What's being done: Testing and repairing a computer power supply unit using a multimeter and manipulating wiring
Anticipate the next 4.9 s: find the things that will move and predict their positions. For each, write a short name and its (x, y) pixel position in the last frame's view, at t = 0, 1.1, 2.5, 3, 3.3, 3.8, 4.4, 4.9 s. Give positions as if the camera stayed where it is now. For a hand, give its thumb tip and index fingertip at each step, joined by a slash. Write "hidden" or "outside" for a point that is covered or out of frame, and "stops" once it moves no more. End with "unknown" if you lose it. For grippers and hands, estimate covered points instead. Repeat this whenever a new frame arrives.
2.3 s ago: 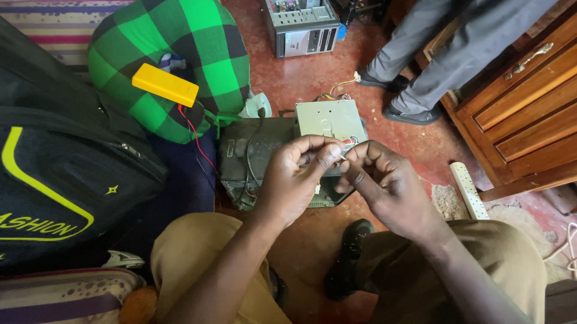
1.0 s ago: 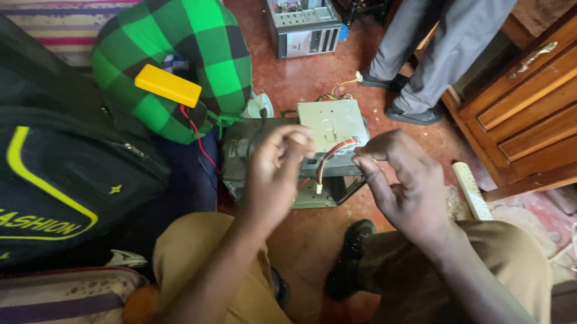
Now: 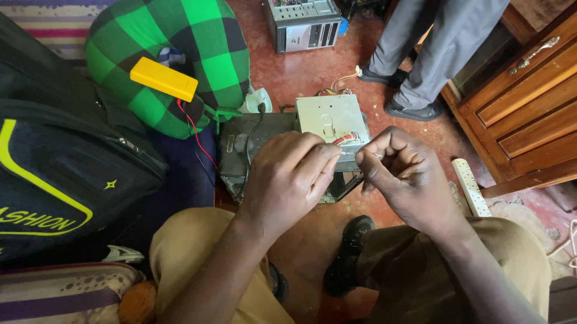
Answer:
thin bare wire strand: hidden hidden (340, 161) (340, 156) (335, 149) (326, 136) hidden hidden
short frayed piece of wire: (350, 153) (347, 170) hidden hidden hidden (372, 147) hidden hidden
left hand: (334, 152)/(336, 152) (337, 172)/(347, 174) (329, 160)/(332, 157) (324, 152)/(323, 153) (322, 159)/(321, 157) (283, 134)/(280, 133) (230, 107)/(224, 108) (236, 114)/(231, 113)
right hand: (360, 157)/(363, 163) (360, 169)/(352, 165) (349, 166)/(345, 171) (350, 168)/(353, 178) (355, 162)/(350, 172) (377, 151)/(372, 159) (274, 180)/(270, 179) (268, 162)/(267, 145)

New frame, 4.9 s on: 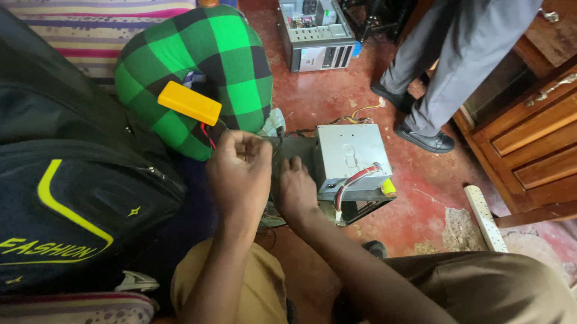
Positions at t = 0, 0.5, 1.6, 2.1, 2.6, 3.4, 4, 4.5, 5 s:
white ATX connector with multicolored wires: (338, 216) (338, 216) (380, 189) (387, 198) (391, 193) stops
thin bare wire strand: hidden (351, 153) hidden hidden (384, 206) (386, 207) (386, 207) hidden hidden
left hand: (263, 144)/(258, 142) (362, 161)/(356, 161) (372, 186)/(381, 174) (375, 200)/(375, 168) (376, 199)/(379, 174) (377, 202)/(380, 167) stops
right hand: (286, 186)/(284, 169) (363, 148)/(357, 149) (391, 205)/(379, 201) (399, 206)/(395, 211) (384, 216)/(376, 224) (385, 214)/(379, 221) stops

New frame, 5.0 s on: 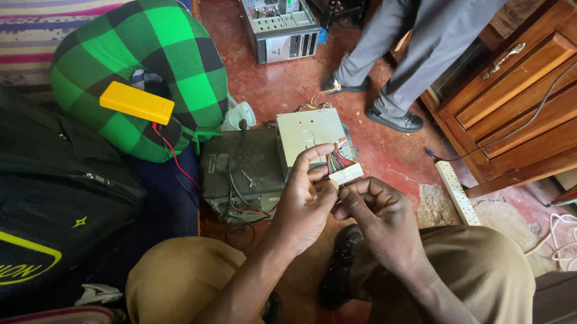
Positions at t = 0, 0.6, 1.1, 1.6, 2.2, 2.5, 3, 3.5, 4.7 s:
left hand: (334, 183)/(334, 148) (336, 186)/(337, 150) (341, 189)/(340, 156) (336, 185)/(337, 156) (337, 184)/(338, 156) (334, 187)/(337, 155) (334, 191)/(338, 161) (333, 183)/(328, 151) (340, 175)/(343, 164)
right hand: (344, 191)/(340, 202) (345, 189)/(341, 200) (345, 190)/(341, 199) (348, 187)/(342, 195) (347, 189)/(345, 194) (339, 187)/(340, 196) (338, 186)/(338, 196) (359, 186)/(362, 182) (325, 214)/(339, 194)

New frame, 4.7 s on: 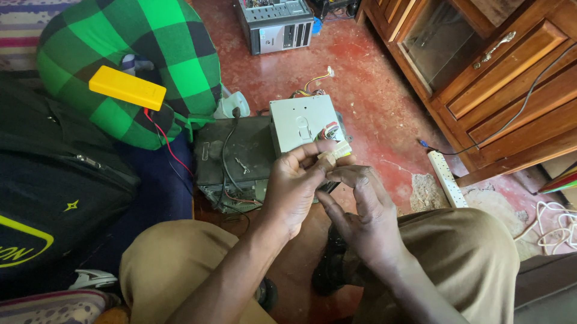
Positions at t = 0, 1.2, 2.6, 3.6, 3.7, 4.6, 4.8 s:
white ATX connector with multicolored wires: (336, 153) (332, 158) (336, 160) (326, 167) (327, 174) (337, 162) (338, 162)
thin bare wire strand: hidden (349, 167) (361, 171) (390, 155) (398, 152) (348, 170) (339, 174)
left hand: (332, 158)/(335, 147) (329, 155)/(334, 136) (329, 167)/(305, 141) (335, 169)/(341, 168) (320, 163)/(336, 165) (331, 168)/(337, 144) (330, 171)/(341, 145)
right hand: (317, 195)/(331, 176) (322, 182)/(315, 178) (341, 172)/(340, 180) (385, 155)/(360, 161) (393, 155)/(375, 153) (337, 182)/(336, 187) (338, 180)/(334, 185)

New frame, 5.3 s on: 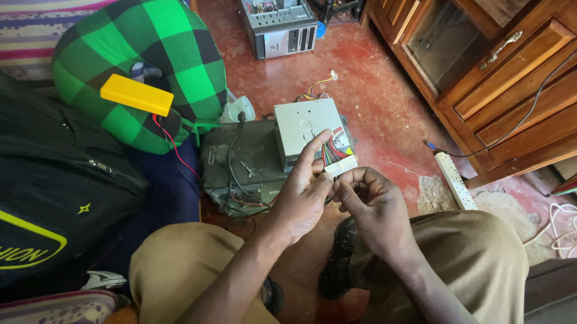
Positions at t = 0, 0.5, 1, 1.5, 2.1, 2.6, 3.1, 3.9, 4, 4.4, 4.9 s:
thin bare wire strand: (341, 182) (339, 188) (338, 195) hidden hidden hidden hidden (340, 195) stops
left hand: (328, 176)/(328, 131) (328, 176)/(331, 130) (330, 176)/(331, 133) (330, 176)/(331, 135) (332, 176)/(333, 133) (333, 175)/(332, 135) (331, 175)/(336, 135) (333, 177)/(339, 138) (334, 178)/(337, 139) stops
right hand: (334, 185)/(335, 186) (337, 183)/(337, 186) (335, 182)/(336, 184) (336, 180)/(337, 183) (337, 178)/(339, 182) (337, 176)/(339, 181) (336, 177)/(335, 182) (347, 182)/(338, 185) (346, 183)/(337, 186) (340, 186)/(334, 184) (345, 183)/(340, 182)

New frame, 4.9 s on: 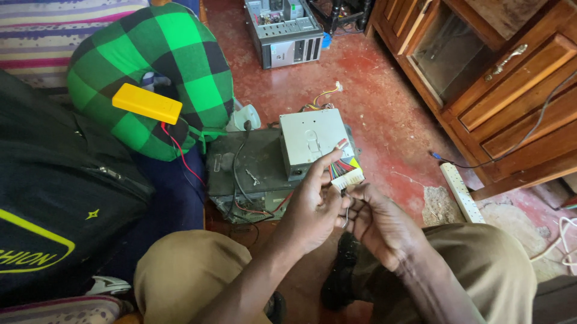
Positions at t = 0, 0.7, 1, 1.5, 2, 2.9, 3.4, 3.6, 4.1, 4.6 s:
white ATX connector with multicolored wires: (348, 179) (348, 179) (349, 180) (349, 179) (345, 176) (349, 179) (353, 175) (345, 169) (319, 131) (318, 134)
thin bare wire strand: (347, 205) (343, 210) (344, 210) (346, 217) hidden hidden hidden hidden hidden (361, 117)
left hand: (337, 190)/(344, 154) (337, 189)/(345, 153) (340, 189)/(344, 158) (337, 188)/(345, 155) (331, 186)/(347, 164) (332, 192)/(355, 164) (338, 200)/(360, 162) (332, 195)/(347, 153) (316, 130)/(327, 140) (319, 142)/(322, 128)
right hand: (349, 193)/(344, 192) (350, 192)/(343, 194) (348, 193)/(338, 196) (353, 194)/(342, 195) (374, 186)/(356, 185) (350, 190)/(351, 193) (357, 190)/(356, 194) (363, 210)/(365, 207) (397, 181)/(383, 174) (351, 123)/(352, 116)

